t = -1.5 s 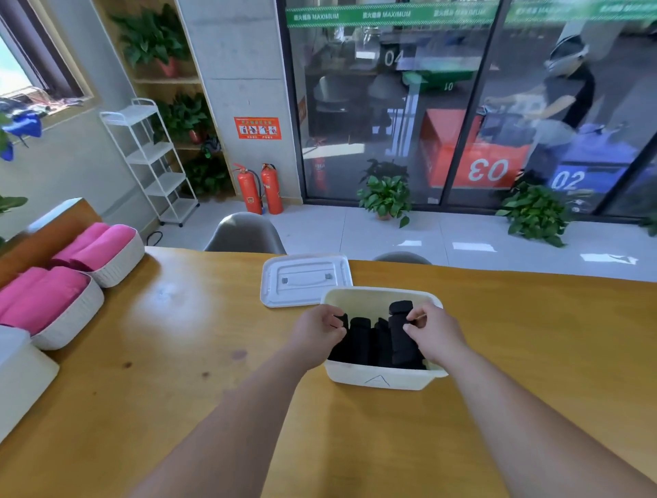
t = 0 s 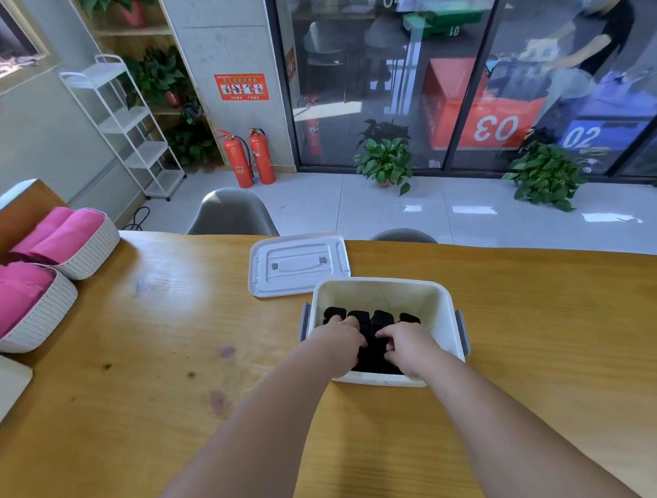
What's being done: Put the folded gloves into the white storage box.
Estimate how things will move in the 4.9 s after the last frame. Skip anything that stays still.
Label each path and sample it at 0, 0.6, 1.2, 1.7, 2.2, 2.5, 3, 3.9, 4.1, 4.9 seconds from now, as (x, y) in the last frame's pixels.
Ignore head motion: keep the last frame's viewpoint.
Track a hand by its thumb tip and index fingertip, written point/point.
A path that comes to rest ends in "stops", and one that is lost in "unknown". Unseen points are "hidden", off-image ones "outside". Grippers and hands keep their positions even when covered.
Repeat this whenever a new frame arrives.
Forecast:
bunch of folded black gloves: (372, 341) (368, 340) (313, 361) (313, 361) (313, 361) (313, 361) (313, 361) (313, 361) (313, 361) hidden
white box lid with gray handle: (299, 265) (299, 265) (299, 265) (299, 265) (299, 265) (298, 263) (305, 254) (305, 285) (310, 326) (312, 342)
left hand: (353, 352)/(365, 339) (341, 343)/(351, 327) (287, 376)/(292, 347) (270, 306)/(261, 281) (272, 273)/(257, 262) (265, 277)/(246, 267) (259, 263)/(243, 262) (203, 292)/(231, 303) (214, 321)/(238, 329) (241, 373)/(234, 340)
right hand: (391, 353)/(377, 333) (392, 334)/(381, 325) (351, 355)/(339, 342) (325, 287)/(324, 273) (341, 266)/(348, 251) (341, 266)/(352, 251) (358, 261)/(355, 249) (394, 257)/(377, 270) (387, 288)/(369, 299) (374, 347)/(374, 317)

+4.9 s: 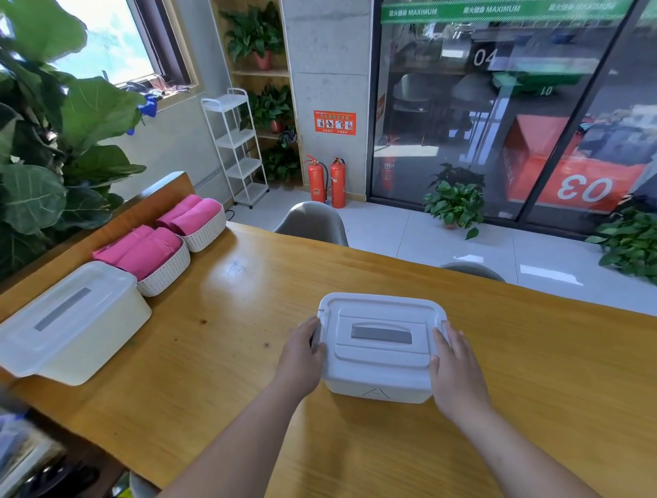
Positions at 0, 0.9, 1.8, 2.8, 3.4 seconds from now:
white box lid with gray handle: (381, 336) (380, 337) (382, 338) (360, 313) (328, 275)
white storage box with gray latches: (379, 358) (379, 358) (380, 359) (360, 334) (328, 296)
left hand: (318, 345)/(316, 318) (323, 340)/(312, 318) (355, 340)/(337, 309) (339, 318)/(342, 302) (309, 276)/(309, 262)
right hand: (438, 354)/(440, 328) (436, 356)/(444, 326) (434, 356)/(457, 340) (407, 329)/(413, 306) (349, 303)/(362, 282)

